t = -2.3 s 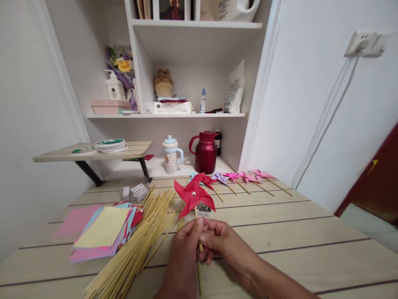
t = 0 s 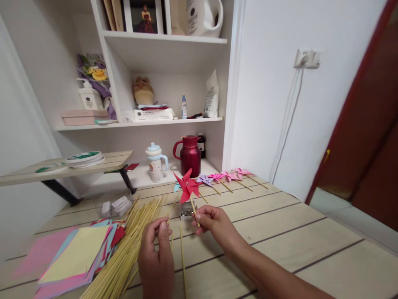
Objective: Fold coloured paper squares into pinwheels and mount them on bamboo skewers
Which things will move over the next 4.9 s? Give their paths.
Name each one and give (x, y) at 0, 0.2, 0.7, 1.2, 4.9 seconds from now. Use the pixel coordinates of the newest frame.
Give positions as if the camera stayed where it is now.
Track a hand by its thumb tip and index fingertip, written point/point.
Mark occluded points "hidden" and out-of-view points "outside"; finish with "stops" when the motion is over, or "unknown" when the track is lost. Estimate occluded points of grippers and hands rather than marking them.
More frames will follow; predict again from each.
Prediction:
red paper pinwheel on a skewer: (188, 186) (193, 182) (214, 174) (240, 196) (240, 207)
left hand: (166, 223)/(167, 221) (179, 227)/(180, 224) (178, 224)/(178, 220) (179, 224)/(179, 219) unknown
right hand: (193, 214)/(195, 220) (201, 204)/(202, 211) (225, 190)/(226, 193) (265, 210)/(266, 207) unknown

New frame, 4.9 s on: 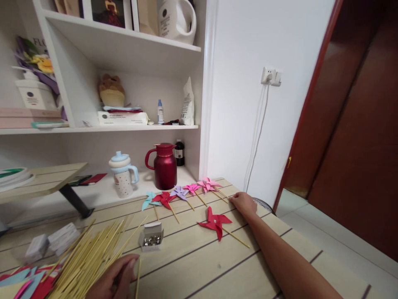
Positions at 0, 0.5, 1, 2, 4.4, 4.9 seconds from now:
red paper pinwheel on a skewer: (215, 223) (215, 223) (215, 223) (221, 199) (217, 193) (217, 193)
single bamboo skewer: (137, 281) (137, 281) (137, 281) (137, 281) (137, 281) outside

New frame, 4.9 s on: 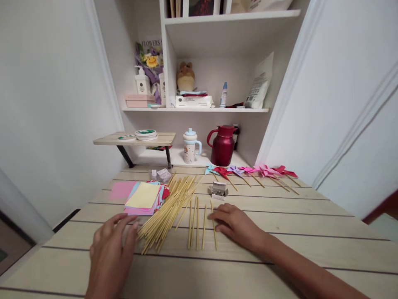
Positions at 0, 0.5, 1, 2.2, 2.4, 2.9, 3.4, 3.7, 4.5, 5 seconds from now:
pile of bamboo skewers: (168, 212) (173, 208) (179, 201) (174, 209) (175, 208) (176, 205) stops
left hand: (136, 224)/(137, 218) (158, 241)/(155, 227) (168, 236)/(177, 223) (158, 254)/(159, 236) (161, 261)/(164, 257) (174, 259)/(186, 241) (170, 253)/(177, 248) (173, 261)/(186, 244) (154, 230)/(158, 223) (144, 206)/(145, 197)
right hand: (217, 226)/(208, 221) (188, 217)/(182, 205) (189, 216)/(181, 206) (196, 214)/(185, 203) (201, 209)/(190, 201) (201, 210)/(193, 211) (201, 209)/(192, 211) (196, 213)/(185, 215) (200, 203)/(191, 200) (201, 200)/(193, 199)

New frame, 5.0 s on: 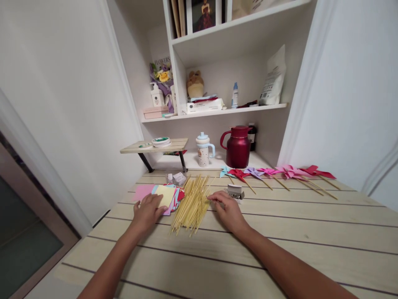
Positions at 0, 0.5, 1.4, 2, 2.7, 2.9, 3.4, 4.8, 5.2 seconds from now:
pale yellow paper square: (164, 195) (164, 195) (164, 195) (164, 195) (159, 188) (160, 180) (245, 195) (230, 206) (227, 196)
left hand: (162, 206)/(163, 198) (160, 205)/(161, 199) (158, 199)/(159, 200) (168, 205)/(170, 199) (158, 190)/(161, 192) (163, 180)/(165, 180) (242, 213)/(247, 208) (223, 200)/(223, 200) (219, 193)/(222, 190)
right hand: (215, 202)/(207, 201) (217, 205)/(207, 205) (216, 208)/(206, 209) (215, 209)/(205, 211) (213, 202)/(206, 201) (212, 205)/(208, 201) (246, 194)/(242, 187) (236, 215)/(233, 192) (239, 201)/(239, 196)

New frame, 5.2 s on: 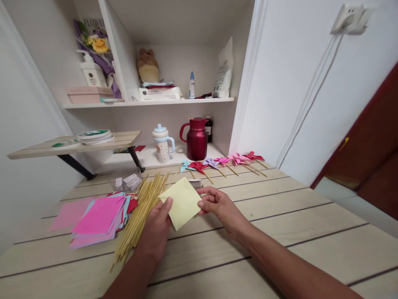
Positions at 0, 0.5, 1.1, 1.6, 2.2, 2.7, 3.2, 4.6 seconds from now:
pale yellow paper square: (182, 203) (178, 205) (176, 207) (181, 208) (172, 204) (178, 205) (182, 205) (185, 205)
left hand: (175, 197)/(180, 191) (177, 200)/(177, 192) (177, 202)/(175, 194) (181, 203)/(179, 195) (169, 200)/(170, 193) (175, 200)/(179, 194) (183, 203)/(184, 193) (192, 209)/(194, 207)
right hand: (197, 202)/(197, 194) (204, 188)/(196, 200) (196, 204)/(195, 196) (200, 200)/(200, 185) (193, 219)/(181, 210) (191, 218)/(186, 217) (192, 210)/(194, 217) (193, 210)/(196, 221)

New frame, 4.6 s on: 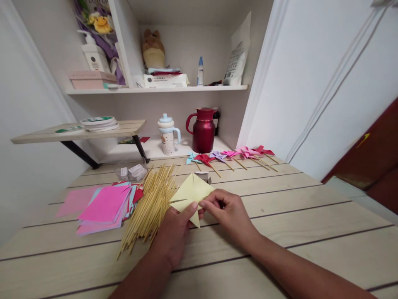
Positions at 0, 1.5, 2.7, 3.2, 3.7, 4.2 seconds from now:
pale yellow paper square: (192, 197) (208, 193) (203, 197) stops
left hand: (200, 201)/(202, 199) (195, 197)/(193, 190) (207, 205)/(205, 200) (210, 207)/(206, 202) (210, 206)/(205, 206) (204, 203)/(206, 202)
right hand: (201, 202)/(204, 213) (208, 193)/(204, 187) (210, 192)/(202, 186) (206, 197)/(200, 188) (208, 195)/(201, 191) (206, 196)/(202, 193)

